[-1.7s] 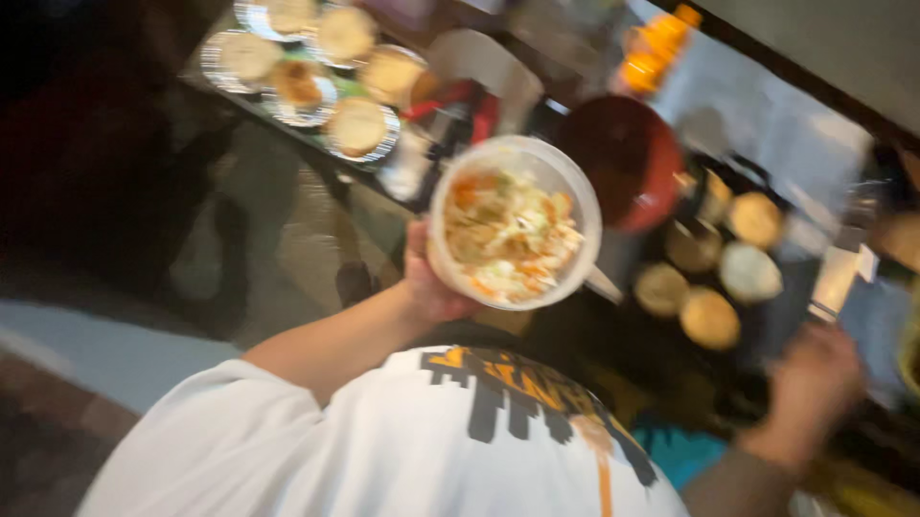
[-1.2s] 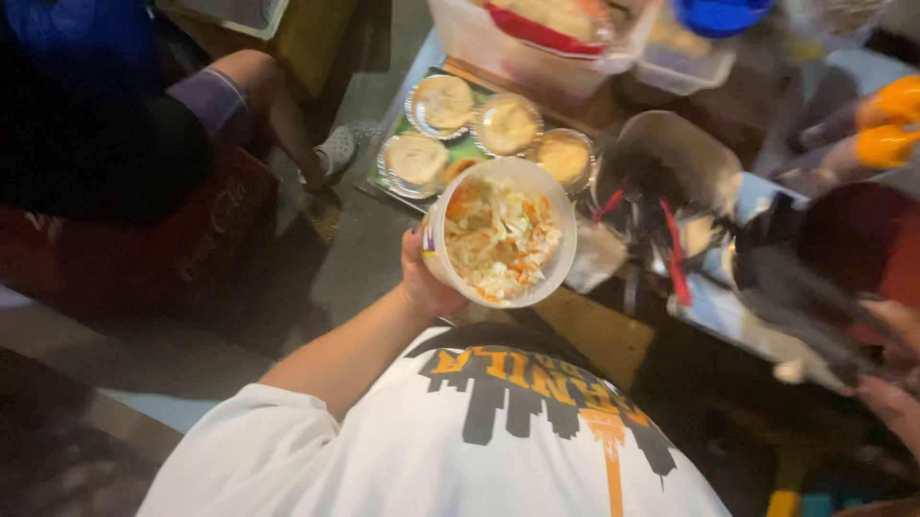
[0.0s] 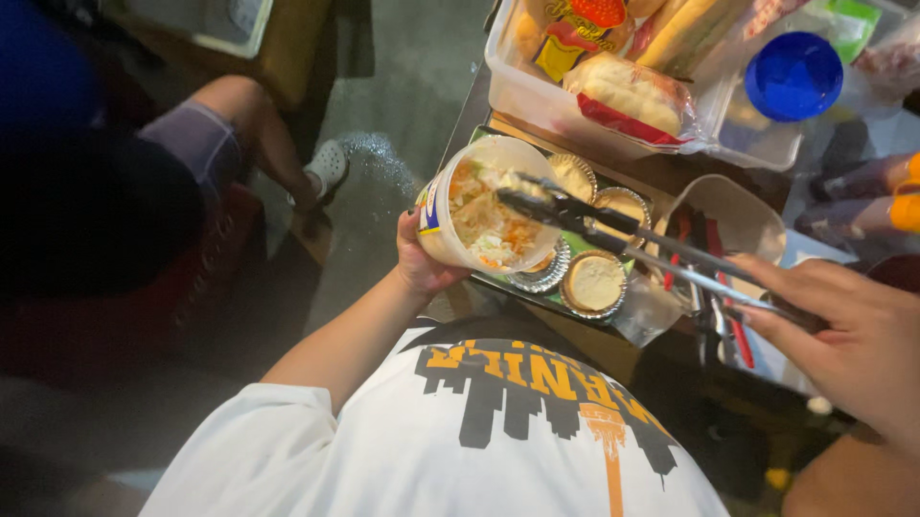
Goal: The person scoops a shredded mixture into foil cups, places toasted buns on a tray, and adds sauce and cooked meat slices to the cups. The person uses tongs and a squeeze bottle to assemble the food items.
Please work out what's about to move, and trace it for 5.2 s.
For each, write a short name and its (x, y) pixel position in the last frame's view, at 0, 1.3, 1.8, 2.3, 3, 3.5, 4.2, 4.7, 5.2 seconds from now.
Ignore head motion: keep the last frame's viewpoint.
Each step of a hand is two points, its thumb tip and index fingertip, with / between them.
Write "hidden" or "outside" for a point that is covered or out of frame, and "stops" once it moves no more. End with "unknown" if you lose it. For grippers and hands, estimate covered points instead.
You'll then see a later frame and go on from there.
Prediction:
plastic tub of coleslaw: (490, 207) (355, 139) (357, 142) (366, 145) (363, 145) (367, 153) (398, 181) (391, 162) (360, 152)
metal tongs with black tips: (654, 251) (514, 208) (518, 202) (524, 206) (507, 198) (491, 223) (521, 222) (553, 216) (483, 251)
left hand: (409, 210)/(471, 185) (280, 129)/(350, 115) (283, 127)/(351, 118) (293, 129)/(358, 121) (293, 131)/(355, 120) (295, 143)/(366, 126) (332, 180)/(387, 142) (320, 160)/(381, 144) (286, 152)/(348, 128)
right hand: (750, 318)/(742, 261) (521, 266)/(539, 240) (528, 257)/(543, 235) (534, 259)/(550, 237) (517, 254)/(532, 233) (557, 294)/(569, 231) (576, 253)/(576, 218) (601, 284)/(612, 243) (508, 303)/(521, 271)

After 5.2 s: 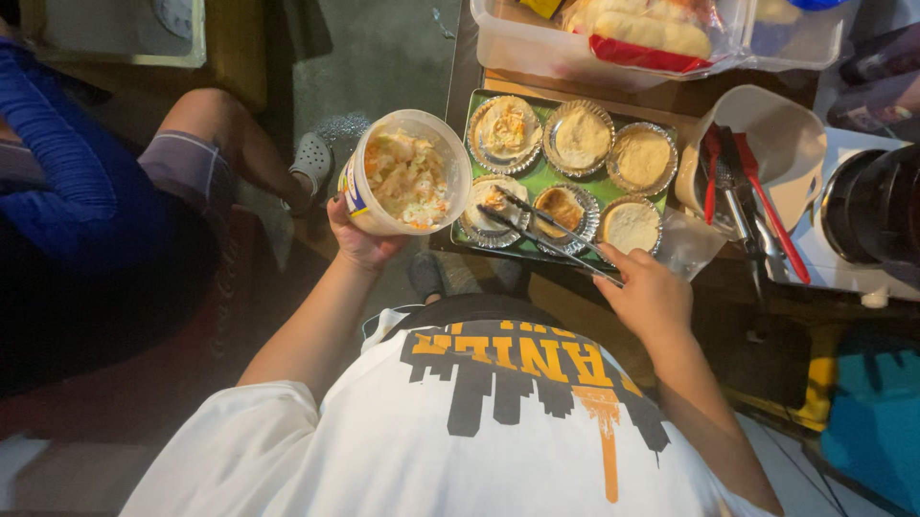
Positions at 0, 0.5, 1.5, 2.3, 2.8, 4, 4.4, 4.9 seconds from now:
plastic tub of coleslaw: (407, 174) (407, 175) (411, 181) (453, 191) (455, 175) (487, 218) (489, 215) (532, 213)
metal tongs with black tips: (553, 236) (559, 232) (586, 224) (574, 244) (666, 212) (631, 164) (649, 148) (700, 241)
left hand: (337, 200)/(383, 151) (337, 195)/(386, 152) (337, 193)/(395, 151) (386, 189)/(438, 144) (384, 183)/(439, 158) (431, 250)/(456, 194) (433, 248)/(460, 191) (480, 232)/(497, 168)
right hand: (596, 282)/(599, 246) (599, 279)/(603, 251) (626, 287)/(642, 249) (641, 306)/(636, 263) (719, 296)/(733, 245) (672, 203)/(674, 180) (686, 190)/(686, 168) (807, 281)/(782, 215)

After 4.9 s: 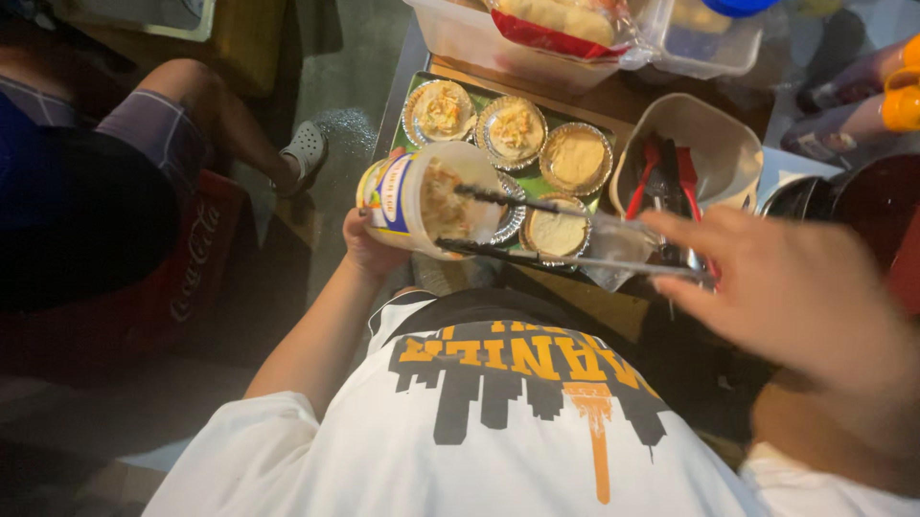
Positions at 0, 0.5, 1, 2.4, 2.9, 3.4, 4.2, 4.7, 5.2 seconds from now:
plastic tub of coleslaw: (431, 200) (465, 193) (488, 175) (426, 197) (428, 194) (427, 193) (432, 195) (430, 204) (454, 205)
metal tongs with black tips: (575, 240) (596, 233) (632, 228) (631, 183) (625, 208) (616, 178) (623, 189) (660, 199) (558, 227)
left hand: (365, 212)/(404, 151) (395, 205)/(437, 156) (418, 186)/(473, 163) (358, 221)/(408, 171) (355, 219)/(407, 168) (354, 218)/(408, 166) (360, 217)/(412, 169) (360, 221)/(415, 168) (379, 213)/(439, 169)
right hand: (666, 288)/(654, 220) (677, 266)/(672, 224) (712, 282)/(708, 235) (667, 229)/(673, 203) (672, 245)/(674, 218) (658, 216)/(660, 191) (672, 229)/(671, 207) (730, 266)/(738, 209) (630, 266)/(618, 222)

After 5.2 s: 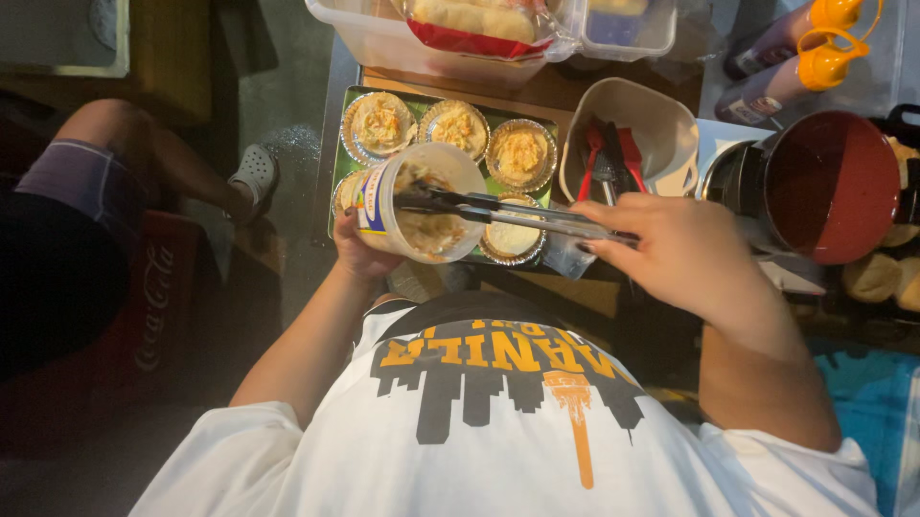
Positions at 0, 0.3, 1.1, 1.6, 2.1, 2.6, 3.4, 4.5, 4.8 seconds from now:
plastic tub of coleslaw: (421, 203) (423, 195) (430, 204) (419, 177) (414, 161) (406, 169) (405, 169) (444, 194) (442, 176)
metal tongs with black tips: (517, 214) (556, 212) (523, 215) (516, 217) (615, 223) (583, 253) (594, 236) (534, 258) (556, 251)
left hand: (344, 216)/(404, 169) (347, 207)/(400, 172) (353, 212)/(411, 174) (342, 183)/(401, 153) (335, 168)/(402, 143) (329, 177)/(394, 141) (327, 175)/(395, 140) (379, 188)/(430, 135) (374, 175)/(428, 148)
right hand: (590, 247)/(576, 205) (636, 255)/(620, 206) (603, 248)/(590, 201) (585, 270)/(581, 219) (650, 305)/(668, 256) (604, 307)/(625, 281) (614, 296)/(631, 272) (592, 314)/(601, 271) (616, 312)/(626, 269)

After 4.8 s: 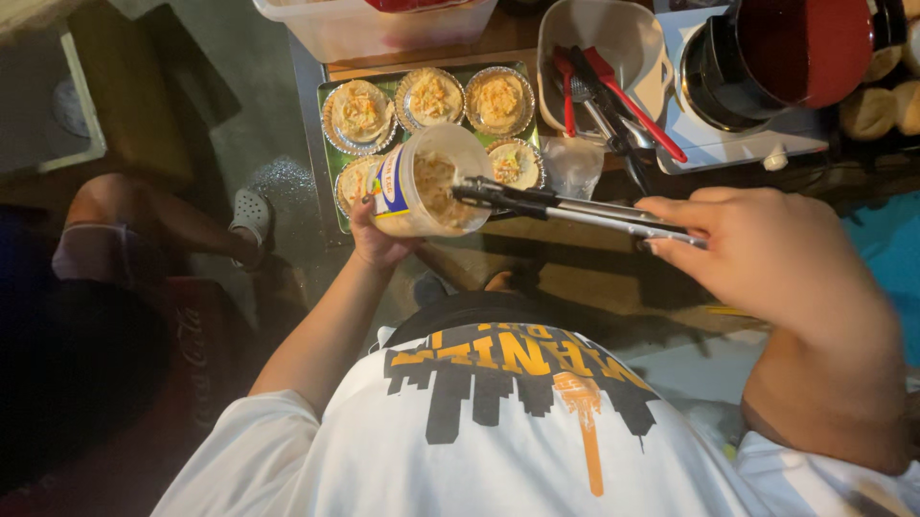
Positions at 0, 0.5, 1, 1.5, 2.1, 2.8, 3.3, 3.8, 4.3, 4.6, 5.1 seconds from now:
plastic tub of coleslaw: (431, 181) (414, 175) (391, 183) (389, 180) (388, 180) (390, 179) (394, 179) (382, 175) stops
metal tongs with black tips: (575, 210) (613, 188) (587, 191) (591, 180) (601, 186) (597, 204) (599, 187) (594, 188) (604, 187) (595, 188) (610, 187)
left hand: (367, 200)/(408, 160) (348, 204)/(395, 156) (323, 212)/(370, 157) (322, 206)/(369, 157) (321, 208)/(368, 157) (324, 208)/(373, 159) (327, 209)/(373, 161) (318, 207)/(363, 153) (318, 205)/(361, 158) (318, 211)/(363, 158) (321, 212)/(365, 162)
right hand: (656, 247)/(649, 204) (671, 240)/(680, 201) (628, 241)/(637, 206) (625, 231)/(631, 204) (632, 234)/(640, 207) (635, 247)/(640, 220) (631, 237)/(644, 205) (627, 235)/(637, 208) (640, 237)/(650, 212) (628, 234)/(638, 206) (647, 235)/(654, 208)

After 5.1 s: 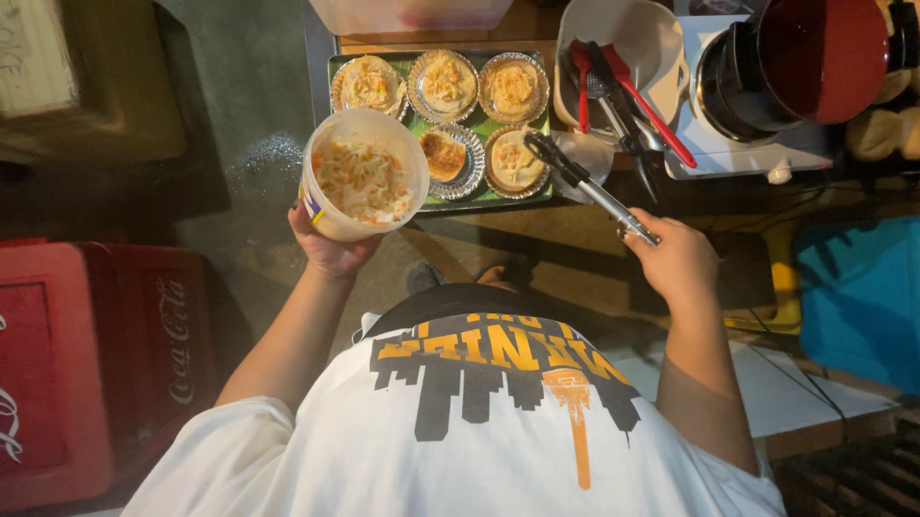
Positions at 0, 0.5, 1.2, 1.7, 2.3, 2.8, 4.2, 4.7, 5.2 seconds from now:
plastic tub of coleslaw: (364, 172) (366, 173) (354, 178) (329, 190) (330, 185) (333, 185) (332, 183) (321, 192) (327, 189)
metal tongs with black tips: (591, 187) (589, 187) (500, 177) (494, 185) (496, 185) (489, 177) (491, 189) (500, 157) (500, 178)
left hand: (296, 206)/(343, 154) (297, 205)/(343, 154) (283, 213)/(330, 159) (258, 228)/(306, 171) (261, 224)/(306, 167) (265, 221)/(311, 165) (263, 221)/(307, 166) (256, 234)/(296, 175) (258, 227)/(303, 173)
right hand: (626, 236)/(632, 209) (623, 243)/(631, 218) (544, 221)/(546, 194) (534, 220)/(534, 192) (536, 222)/(537, 194) (532, 222)/(535, 193) (535, 229)/(537, 197) (547, 190)/(550, 164) (549, 209)/(548, 186)

